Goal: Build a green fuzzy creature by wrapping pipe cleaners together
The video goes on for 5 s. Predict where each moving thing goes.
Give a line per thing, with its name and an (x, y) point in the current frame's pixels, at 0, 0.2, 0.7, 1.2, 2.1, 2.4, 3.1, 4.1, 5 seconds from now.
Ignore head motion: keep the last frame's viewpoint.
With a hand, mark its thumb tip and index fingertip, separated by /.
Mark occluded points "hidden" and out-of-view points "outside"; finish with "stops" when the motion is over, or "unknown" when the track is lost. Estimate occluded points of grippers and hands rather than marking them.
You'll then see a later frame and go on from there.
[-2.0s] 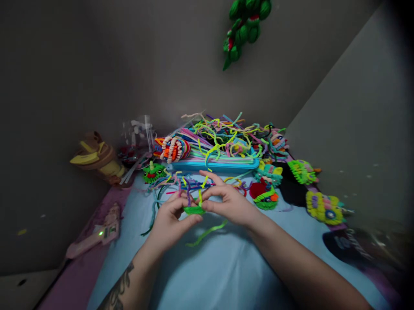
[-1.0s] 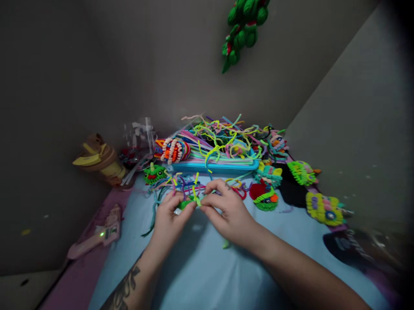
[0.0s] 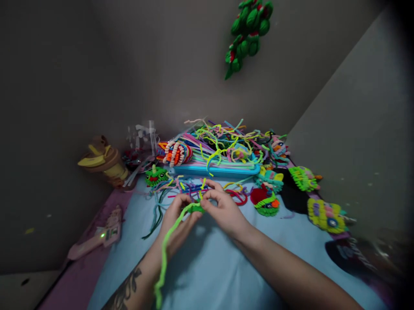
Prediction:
green woven pipe cleaner creature: (195, 207) (197, 199) (196, 202) (197, 202) (201, 217) (204, 228) (195, 204) stops
left hand: (202, 212)/(192, 207) (197, 208)/(190, 200) (186, 200)/(183, 208) (187, 200)/(186, 197) (204, 218)/(206, 204) (207, 227)/(214, 216) (199, 208)/(193, 189) (197, 211)/(195, 191) (197, 208)/(190, 192)
right hand: (200, 200)/(202, 205) (202, 198)/(204, 200) (204, 197)/(210, 204) (202, 193)/(207, 202) (224, 194)/(207, 192) (224, 188)/(215, 191) (234, 195)/(236, 191) (212, 213)/(200, 205) (211, 202)/(200, 198)

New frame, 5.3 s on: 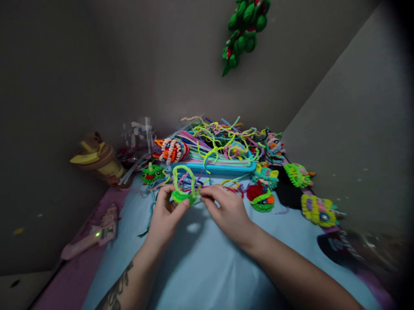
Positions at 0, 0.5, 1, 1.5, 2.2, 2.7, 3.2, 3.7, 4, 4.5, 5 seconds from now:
green woven pipe cleaner creature: (183, 197) (164, 189) (180, 194) (188, 199) (192, 204) (191, 204) (189, 201) (178, 197) (179, 198) (189, 204) (191, 203)
left hand: (189, 199)/(179, 189) (165, 187)/(160, 184) (185, 195)/(176, 188) (195, 202)/(187, 193) (192, 202)/(194, 194) (194, 203)/(191, 193) (194, 203)/(189, 192) (184, 193)/(177, 189) (184, 193)/(180, 190) (196, 204)/(191, 197) (197, 208)/(193, 198)
right hand: (204, 197)/(197, 197) (218, 197)/(211, 200) (219, 193)/(215, 196) (202, 199)/(194, 193) (203, 200)/(194, 197) (207, 200)/(195, 199) (211, 198)/(197, 198) (208, 199)/(201, 207) (205, 202)/(197, 194) (201, 201)/(199, 202) (199, 199)/(199, 201)

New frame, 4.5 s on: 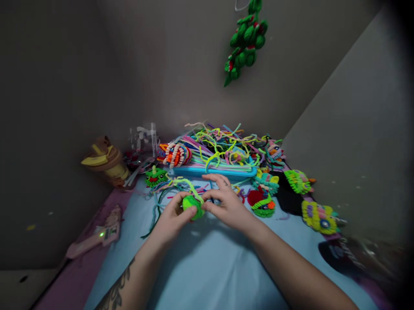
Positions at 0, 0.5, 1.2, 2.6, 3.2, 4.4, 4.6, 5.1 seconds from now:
green woven pipe cleaner creature: (192, 206) (194, 205) (190, 204) (197, 197) (194, 198) stops
left hand: (199, 206)/(194, 199) (200, 210)/(195, 201) (190, 205)/(191, 195) (194, 207)/(190, 193) (185, 199)/(184, 201) (191, 198)/(190, 196) (192, 199)/(191, 199) (191, 200)/(191, 201)
right hand: (203, 203)/(201, 204) (202, 202)/(202, 203) (203, 204)/(201, 208) (202, 196)/(203, 200) (199, 198)/(203, 205) (200, 204)/(197, 197) (200, 203)/(198, 200) (201, 204)/(192, 202)

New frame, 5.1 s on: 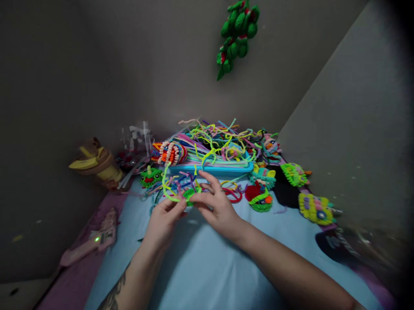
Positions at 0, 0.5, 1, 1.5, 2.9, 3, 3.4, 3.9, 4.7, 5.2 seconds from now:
green woven pipe cleaner creature: (189, 196) (191, 197) (198, 195) (193, 198) (190, 200) (190, 199) (193, 203) (196, 211) (191, 207) (195, 200)
left hand: (187, 200)/(188, 200) (189, 201)/(186, 206) (190, 208)/(188, 192) (181, 201)/(176, 183) (183, 200)/(174, 190) (182, 200)/(173, 189) (187, 203)/(180, 192) (192, 206)/(188, 199) (189, 207)/(187, 201) (196, 215)/(200, 216)
right hand: (197, 204)/(188, 202) (198, 199)/(197, 194) (206, 188)/(203, 188) (200, 192)/(192, 194) (198, 193)/(196, 196) (200, 189)/(201, 190) (212, 184)/(210, 187) (217, 183)/(222, 179) (216, 193)/(211, 194) (207, 201)/(204, 208)

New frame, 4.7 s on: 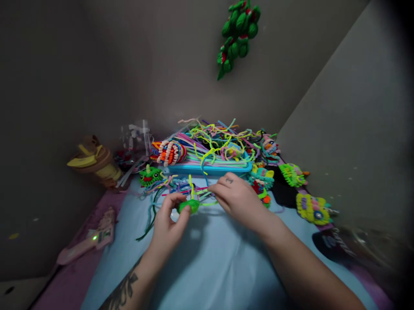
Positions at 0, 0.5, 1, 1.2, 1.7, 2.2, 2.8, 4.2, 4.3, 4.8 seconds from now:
green woven pipe cleaner creature: (189, 206) (193, 200) (193, 199) (191, 199) (188, 203) (188, 205) (167, 191) (190, 212) (191, 214) (192, 216)
left hand: (188, 207)/(185, 200) (194, 214)/(199, 215) (195, 217)/(203, 216) (195, 217)/(203, 217) (180, 202)/(176, 197) (179, 202)/(177, 192) (159, 193)/(154, 187) (185, 204)/(185, 197) (187, 205)/(186, 199) (187, 207)/(187, 200)
right hand: (214, 192)/(209, 193) (206, 201)/(202, 207) (209, 204)/(209, 192) (208, 202)/(210, 190) (220, 177)/(220, 176) (206, 190)/(206, 194) (215, 204)/(219, 209) (197, 209)/(197, 203) (198, 214)/(198, 209) (198, 213)/(199, 211)

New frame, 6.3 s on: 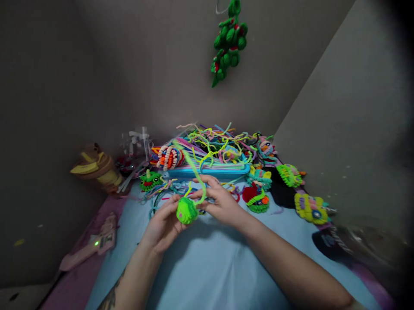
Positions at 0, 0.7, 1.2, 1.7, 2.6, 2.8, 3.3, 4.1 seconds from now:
green woven pipe cleaner creature: (187, 210) (188, 213) (188, 208) (190, 216) (195, 230) (195, 228) (198, 187) (193, 203)
left hand: (181, 203)/(181, 199) (183, 207)/(182, 201) (182, 205)/(179, 196) (184, 207)/(183, 196) (194, 219)/(195, 207) (194, 215)/(196, 205) (185, 205)/(185, 203) (189, 214)/(193, 196)
right hand: (195, 204)/(191, 201) (196, 209)/(199, 212) (195, 205)/(195, 208) (196, 207)/(191, 201) (200, 221)/(199, 220) (200, 218)/(198, 221) (207, 184)/(211, 190) (201, 201)/(199, 201)

